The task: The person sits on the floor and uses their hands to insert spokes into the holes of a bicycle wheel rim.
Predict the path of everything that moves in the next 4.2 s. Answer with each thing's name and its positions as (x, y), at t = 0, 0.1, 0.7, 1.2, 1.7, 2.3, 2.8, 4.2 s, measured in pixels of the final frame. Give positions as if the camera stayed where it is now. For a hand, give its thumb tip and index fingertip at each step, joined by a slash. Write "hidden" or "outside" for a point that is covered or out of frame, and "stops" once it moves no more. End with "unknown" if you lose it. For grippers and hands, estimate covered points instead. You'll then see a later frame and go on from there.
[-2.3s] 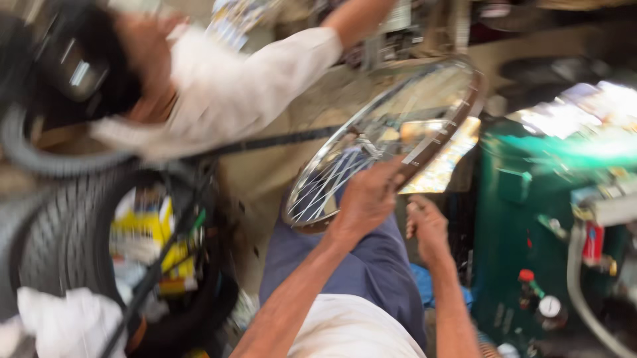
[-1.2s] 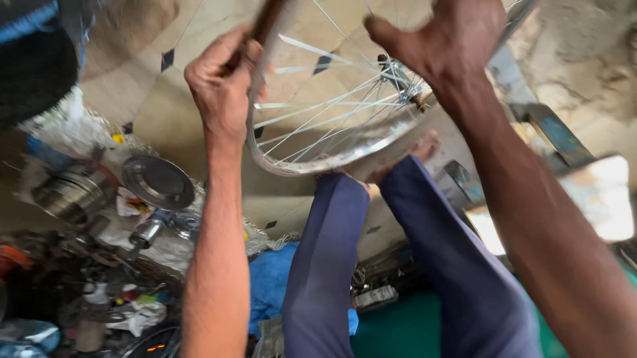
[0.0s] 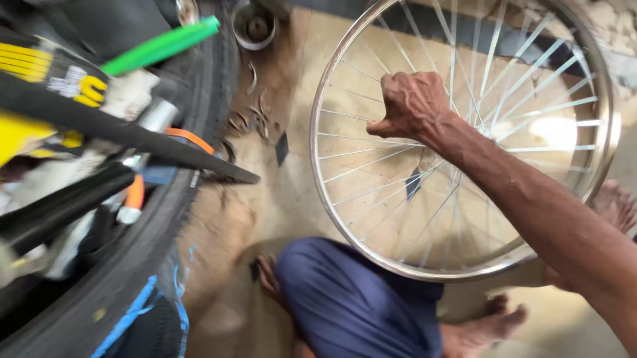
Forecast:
spoked bicycle wheel: (468, 134) (472, 152) (461, 122) (480, 126) (474, 126) (480, 127) (472, 139) (490, 139)
round metal spoke wrench: hidden hidden hidden (433, 195) (355, 195) (387, 155) (334, 210) (331, 210)
left hand: (291, 257)/(270, 251) (275, 262)/(259, 256) (334, 182)/(296, 169) (359, 224)/(322, 194) (348, 214)/(333, 203) (347, 212)/(338, 203) (336, 215)/(331, 204) (333, 216)/(330, 203)
right hand: (374, 127)/(401, 103) (375, 128)/(407, 105) (487, 217)/(508, 230) (421, 216)/(413, 194) (356, 209)/(355, 184) (371, 154)/(376, 166) (339, 225)/(345, 212) (341, 214)/(346, 210)

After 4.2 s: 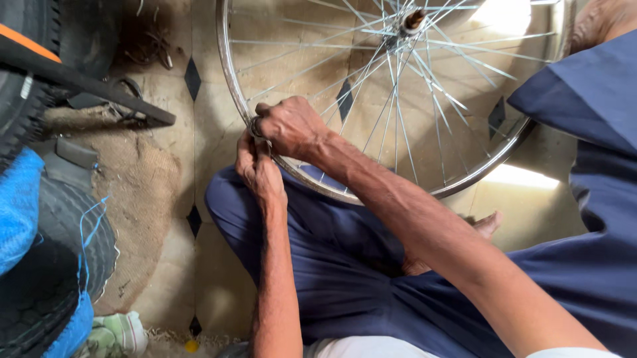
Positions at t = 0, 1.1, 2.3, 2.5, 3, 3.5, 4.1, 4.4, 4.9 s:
spoked bicycle wheel: (400, 35) (381, 50) (389, 33) (392, 29) (392, 24) stops
round metal spoke wrench: (257, 127) (270, 135) (278, 127) (282, 127) stops
left hand: (258, 133)/(256, 123) (265, 153)/(262, 145) (268, 148)/(267, 144) (268, 143)/(269, 137) (271, 150)/(269, 138) (271, 140)/(274, 135) (272, 143)/(270, 134) stops
right hand: (268, 132)/(272, 126) (289, 141)/(276, 140) (295, 130)/(280, 130) stops

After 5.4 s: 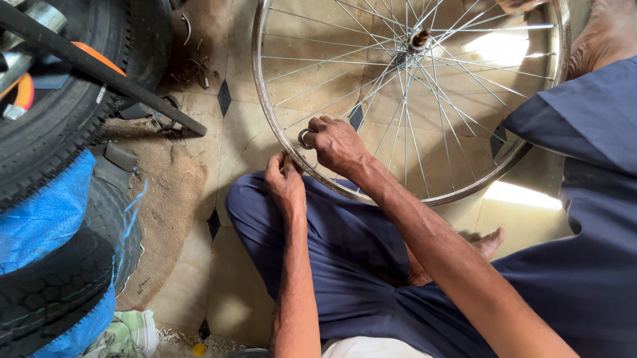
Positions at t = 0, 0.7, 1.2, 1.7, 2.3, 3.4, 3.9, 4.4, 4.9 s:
spoked bicycle wheel: (411, 52) (408, 65) (401, 68) (408, 82) (395, 88) (396, 62) (400, 52) stops
round metal spoke wrench: (306, 138) (314, 133) (310, 135) (314, 151) (311, 148) (312, 133) (311, 132) (313, 134) hidden
left hand: (289, 156)/(290, 151) (286, 163)/(284, 153) (284, 165)/(287, 162) (288, 175)/(287, 169) (289, 171)/(292, 168) (289, 160)/(288, 160) (289, 162)/(290, 157) (293, 159)/(290, 158) (297, 153)/(295, 150)
right hand: (320, 144)/(308, 144) (319, 137)/(312, 139) (323, 141)/(315, 143) (320, 153)/(308, 152) (322, 154)/(318, 155) (321, 138)/(315, 141) (321, 138)/(314, 137) (315, 153)/(313, 140) (394, 68)/(399, 64)

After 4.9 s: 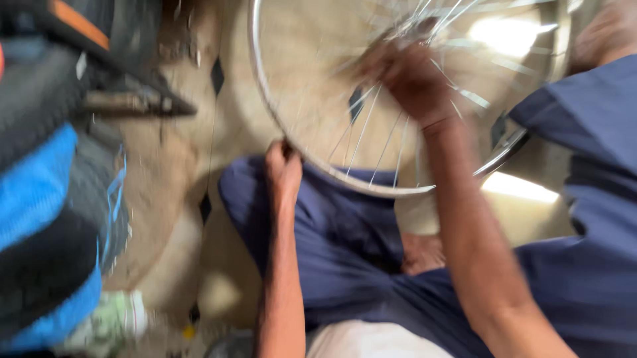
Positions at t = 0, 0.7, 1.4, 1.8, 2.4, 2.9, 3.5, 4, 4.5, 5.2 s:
spoked bicycle wheel: (410, 40) (407, 38) (411, 27) (407, 33) (406, 58) (405, 64) (408, 75) (416, 61) (415, 54) (414, 61)
round metal spoke wrench: hidden hidden (309, 135) (327, 124) (310, 170) (307, 165) (286, 144) (290, 149) (290, 145) (290, 142)
left hand: (296, 146)/(294, 142) (291, 151)/(290, 146) (299, 150)/(297, 149) (296, 154)/(297, 152) (302, 166)/(292, 154) (300, 161)/(290, 150) (274, 144)/(274, 132) (277, 135)/(274, 135) (276, 131)/(277, 129) (287, 151)/(287, 141)
right hand: (404, 57)/(410, 53) (516, 113)/(508, 125) (332, 138)/(327, 142) (330, 133)/(323, 130) (332, 176)/(329, 177) (320, 172)/(326, 172) (293, 155)/(297, 151) (298, 160)/(297, 157) (296, 157)/(302, 155) (294, 148)/(294, 144)

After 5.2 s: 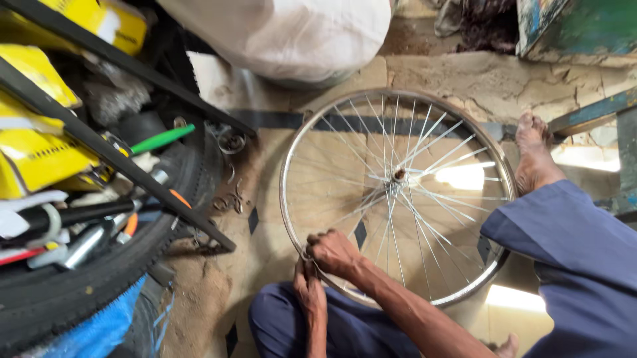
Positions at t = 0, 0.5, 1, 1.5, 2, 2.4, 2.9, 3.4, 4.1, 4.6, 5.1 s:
spoked bicycle wheel: (396, 187) (394, 186) (395, 186) (396, 186) (397, 180) (392, 183) (388, 194) (394, 180) (391, 172) (390, 174) (397, 170)
round metal spoke wrench: (310, 253) (307, 251) (308, 253) (309, 255) (311, 250) (313, 254) (312, 250) (312, 235) (308, 237) (309, 238) (431, 173)
left hand: (307, 261)/(306, 252) (306, 259)/(307, 250) (307, 263)/(306, 252) (307, 261)/(307, 251) (309, 258)/(309, 248) (305, 259)/(311, 254) (303, 251)/(307, 244) (311, 256)/(297, 243) (323, 258)/(305, 242) (324, 254)/(305, 241) (313, 235)/(311, 236)
right hand: (313, 257)/(313, 254) (313, 262)/(317, 259) (314, 266)/(317, 261) (316, 265)/(317, 260) (319, 262)/(316, 257) (315, 266)/(314, 258) (313, 258)/(315, 251) (319, 240)/(312, 240) (316, 247)/(309, 242) (318, 250)/(308, 240) (426, 201)/(424, 189)

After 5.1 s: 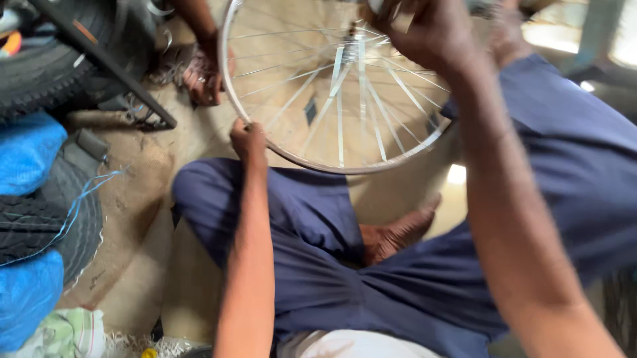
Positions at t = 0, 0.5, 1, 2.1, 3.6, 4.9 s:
spoked bicycle wheel: (350, 48) (339, 87) (371, 74) (362, 16) (356, 20) (353, 22)
round metal spoke wrench: (374, 10) (350, 69) (333, 113) (287, 108) (284, 113) (293, 97)
left hand: (255, 121)/(254, 124) (227, 81)/(218, 81) (255, 106)/(241, 102) (276, 128)/(274, 108) (271, 122)/(274, 122) (271, 131)/(274, 131)
right hand: (366, 49)/(366, 36) (412, 86)/(404, 86) (337, 104)/(332, 115) (295, 122)/(287, 105) (290, 115)/(290, 113) (295, 114)/(297, 108)

